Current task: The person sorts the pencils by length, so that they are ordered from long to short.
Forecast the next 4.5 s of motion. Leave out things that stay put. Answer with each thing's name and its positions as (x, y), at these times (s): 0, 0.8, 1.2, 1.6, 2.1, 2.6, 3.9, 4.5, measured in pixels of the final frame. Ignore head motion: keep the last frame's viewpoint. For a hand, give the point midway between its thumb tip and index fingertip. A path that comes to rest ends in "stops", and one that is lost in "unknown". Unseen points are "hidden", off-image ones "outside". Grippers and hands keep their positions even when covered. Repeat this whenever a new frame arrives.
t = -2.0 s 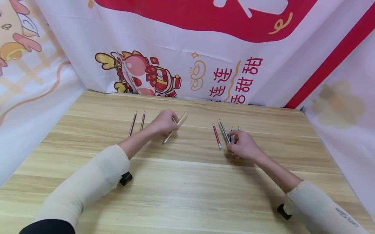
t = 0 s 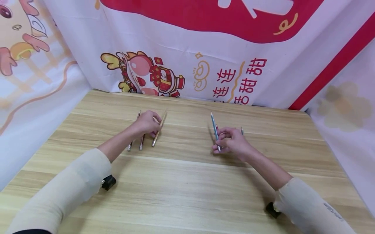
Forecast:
longer teal pencil: (215, 131) (211, 131) (210, 133) (208, 132) (204, 131) (201, 131) (188, 129) (182, 128)
right hand: (213, 138) (209, 136) (209, 137) (207, 136) (203, 136) (200, 135) (186, 134) (180, 132)

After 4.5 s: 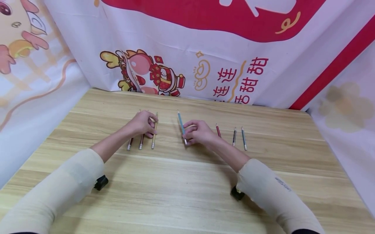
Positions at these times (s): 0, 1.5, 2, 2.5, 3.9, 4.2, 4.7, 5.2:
longer teal pencil: (182, 127) (168, 129) (167, 130) stops
left hand: (155, 128) (155, 127) (155, 127) (155, 127) (155, 127) (155, 127) (158, 124) (161, 123)
right hand: (180, 132) (164, 132) (163, 131) (161, 129) (159, 131) (159, 131) (165, 132) (179, 130)

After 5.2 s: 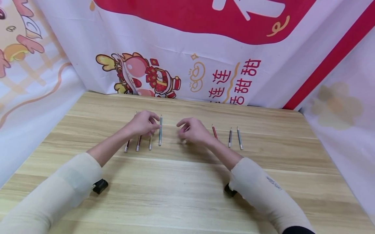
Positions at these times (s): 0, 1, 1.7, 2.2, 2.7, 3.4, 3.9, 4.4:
left hand: (158, 124) (162, 125) (177, 126) (186, 126) (190, 127) (215, 130) (229, 133) (236, 136)
right hand: (175, 131) (198, 129) (210, 130) (219, 129) (225, 128) (236, 129) (239, 130) (244, 130)

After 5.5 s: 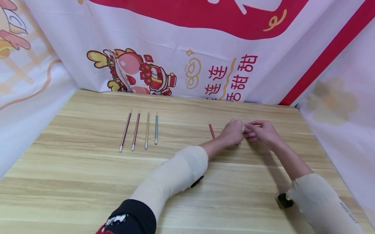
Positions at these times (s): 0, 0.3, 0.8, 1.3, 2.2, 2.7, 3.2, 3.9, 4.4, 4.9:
short red pencil: (213, 133) (213, 133) (215, 139) (213, 134) (200, 129) (190, 126) (182, 125) (176, 123) (173, 123) (168, 124)
short light blue pencil: (238, 141) (238, 141) (238, 141) (238, 141) (238, 135) (239, 136) (239, 133) (234, 132) (228, 130) (221, 129)
left hand: (236, 135) (234, 134) (221, 129) (210, 129) (199, 125) (191, 123) (185, 120) (181, 117) (175, 117) (170, 119)
right hand: (242, 124) (242, 124) (241, 122) (239, 123) (234, 132) (235, 132) (234, 130) (229, 128) (225, 127) (217, 126)

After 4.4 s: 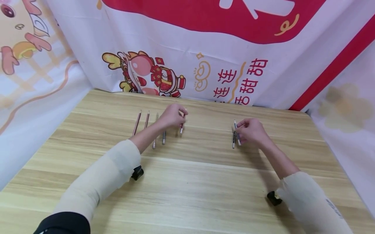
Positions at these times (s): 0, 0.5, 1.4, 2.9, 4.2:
short red pencil: (183, 124) (178, 125) (174, 127) stops
short light blue pencil: (237, 133) (230, 131) (216, 131) (199, 129) (183, 127)
left hand: (183, 118) (179, 120) (173, 124) stops
right hand: (233, 130) (225, 128) (212, 128) (195, 124) (181, 123)

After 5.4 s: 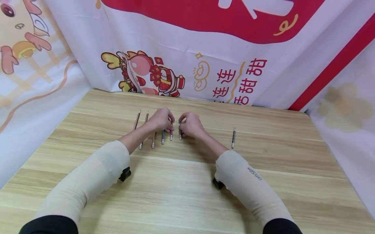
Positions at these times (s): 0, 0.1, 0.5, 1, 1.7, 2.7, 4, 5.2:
short black pencil: (233, 138) (233, 138) (233, 138) (233, 138) hidden (234, 138) (234, 137) (213, 130)
left hand: (171, 126) (171, 126) (172, 126) (173, 122) (180, 126) stops
right hand: (178, 125) (178, 125) (180, 125) (188, 126) (205, 126) (228, 127) (229, 132) (210, 125)

